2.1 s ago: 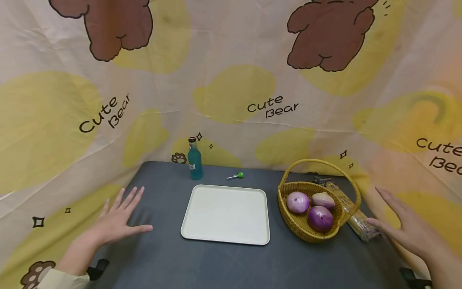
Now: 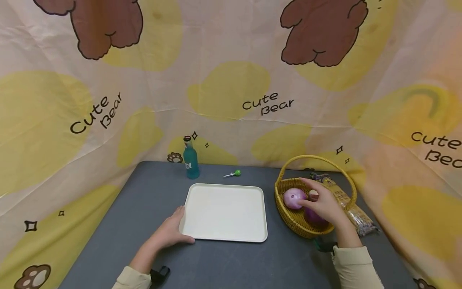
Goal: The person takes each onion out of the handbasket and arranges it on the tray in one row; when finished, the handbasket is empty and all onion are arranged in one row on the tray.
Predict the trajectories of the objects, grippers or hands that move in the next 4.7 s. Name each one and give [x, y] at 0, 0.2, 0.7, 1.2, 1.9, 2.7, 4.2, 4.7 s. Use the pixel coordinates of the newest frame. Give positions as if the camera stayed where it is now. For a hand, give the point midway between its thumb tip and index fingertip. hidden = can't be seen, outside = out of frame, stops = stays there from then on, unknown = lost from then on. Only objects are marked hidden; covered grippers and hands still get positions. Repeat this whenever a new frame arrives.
light purple onion: [294, 198] [294, 198] [294, 198] [294, 198] [292, 199] [295, 189] [263, 188] [250, 189]
right hand: [296, 190] [294, 189] [291, 193] [291, 197] [287, 197] [291, 188] [259, 188] [245, 188]

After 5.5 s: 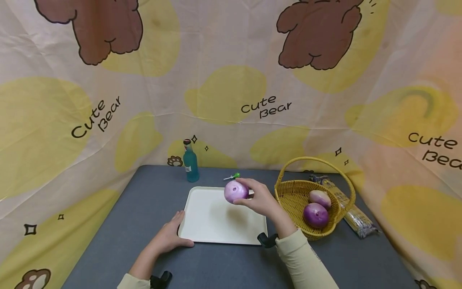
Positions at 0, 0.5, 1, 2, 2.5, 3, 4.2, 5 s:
light purple onion: [236, 192] [226, 193] [216, 198] [205, 204] [204, 206] [206, 208] stops
right hand: [232, 192] [221, 193] [210, 197] [199, 201] [198, 204] [201, 202] [213, 194] [236, 191]

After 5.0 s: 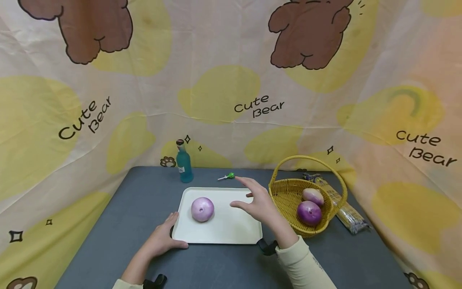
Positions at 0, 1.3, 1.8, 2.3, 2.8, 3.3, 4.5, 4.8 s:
dark purple onion: [309, 213] [309, 213] [307, 211] [308, 212] [303, 210] [297, 202] [268, 192] [261, 193]
right hand: [230, 191] [284, 195] [298, 201] [301, 209] [298, 209] [292, 201] [263, 193] [256, 193]

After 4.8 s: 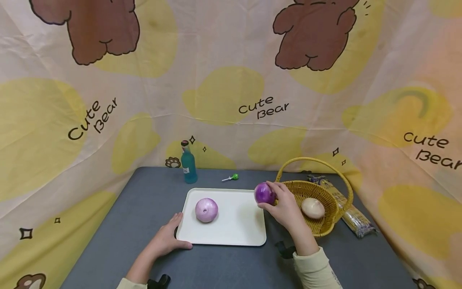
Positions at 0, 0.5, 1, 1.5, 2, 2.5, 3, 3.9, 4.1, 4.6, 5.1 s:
dark purple onion: [265, 194] [251, 195] [242, 200] [232, 206] [229, 210] stops
right hand: [260, 194] [246, 196] [236, 200] [227, 206] [223, 209] [223, 208] [234, 199] [268, 194] [279, 194] [296, 194] [303, 198]

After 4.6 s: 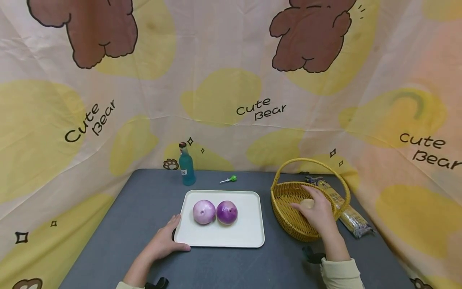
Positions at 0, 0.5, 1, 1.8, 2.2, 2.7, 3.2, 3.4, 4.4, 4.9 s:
white onion: [309, 207] [309, 208] [309, 208] [306, 204] [303, 199] [294, 197] [278, 197] [271, 198] [251, 207] [249, 212]
right hand: [294, 195] [300, 199] [302, 207] [300, 203] [296, 199] [288, 198] [273, 198] [265, 199] [245, 208] [243, 212]

